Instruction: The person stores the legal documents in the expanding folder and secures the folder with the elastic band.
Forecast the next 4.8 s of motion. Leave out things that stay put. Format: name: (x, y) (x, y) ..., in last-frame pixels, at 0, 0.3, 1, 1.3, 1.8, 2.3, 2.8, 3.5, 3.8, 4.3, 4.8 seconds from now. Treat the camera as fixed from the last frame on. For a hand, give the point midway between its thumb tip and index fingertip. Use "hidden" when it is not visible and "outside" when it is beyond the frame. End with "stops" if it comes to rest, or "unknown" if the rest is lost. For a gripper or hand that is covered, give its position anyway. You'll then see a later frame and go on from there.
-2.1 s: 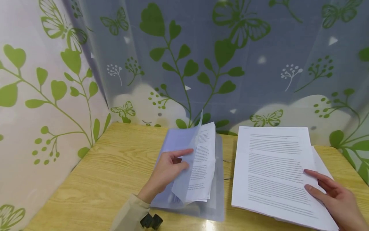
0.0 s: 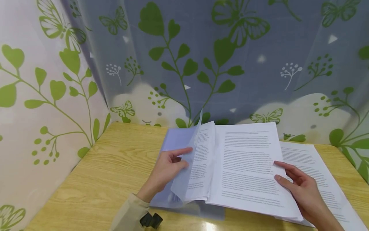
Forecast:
stack of printed documents: (248, 166) (243, 166) (237, 165) (235, 165) (230, 166) (227, 166) (224, 165) (221, 166) stops
right hand: (269, 163) (264, 164) (258, 162) (258, 160) (254, 159) (250, 159) (245, 159) (239, 158) (238, 158) (233, 157) (228, 157)

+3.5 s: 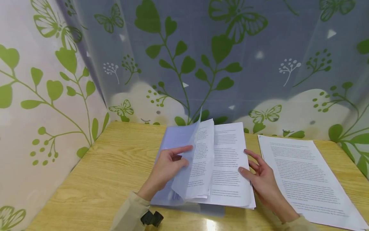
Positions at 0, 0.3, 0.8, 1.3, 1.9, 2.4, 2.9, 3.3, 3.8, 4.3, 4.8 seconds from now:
right hand: (239, 156) (237, 155) (233, 155) (228, 155) (223, 154) (221, 153) (222, 155) (225, 160) (223, 161) (219, 160) (216, 160)

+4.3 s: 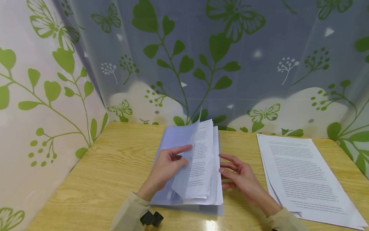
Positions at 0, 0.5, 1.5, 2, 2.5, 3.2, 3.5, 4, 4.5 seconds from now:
stack of printed documents: (215, 166) (214, 166) (211, 180) (211, 186) stops
right hand: (218, 160) (215, 160) (213, 160) (215, 161) (223, 165) (240, 170) (246, 169) (260, 168) (278, 170)

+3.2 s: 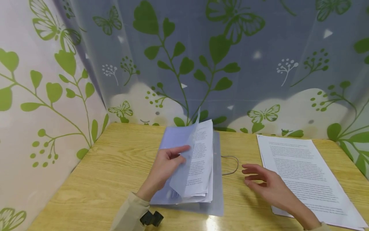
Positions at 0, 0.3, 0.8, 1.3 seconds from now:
right hand: (240, 170) (246, 170) (260, 169) (277, 170)

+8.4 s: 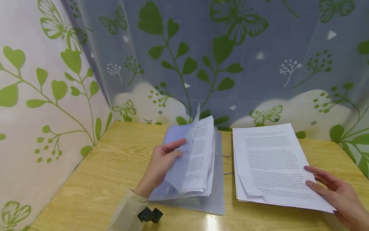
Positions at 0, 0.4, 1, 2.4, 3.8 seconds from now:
stack of printed documents with a curled corner: (272, 164) (265, 162) (255, 160) (251, 160) (241, 158)
right hand: (298, 168) (290, 167) (281, 165) (276, 165) (264, 161)

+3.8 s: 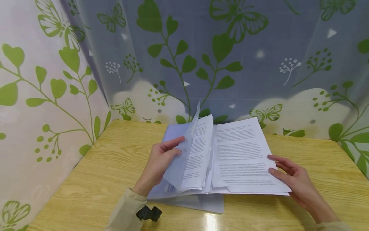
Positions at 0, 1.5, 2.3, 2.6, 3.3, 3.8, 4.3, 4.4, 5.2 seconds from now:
stack of printed documents with a curled corner: (240, 157) (235, 164) (232, 164) (231, 165) (229, 168) (228, 168) (227, 168) (227, 168) (226, 165)
right hand: (264, 159) (258, 162) (254, 162) (252, 162) (252, 161) (252, 163) (251, 163) (250, 163) (248, 161)

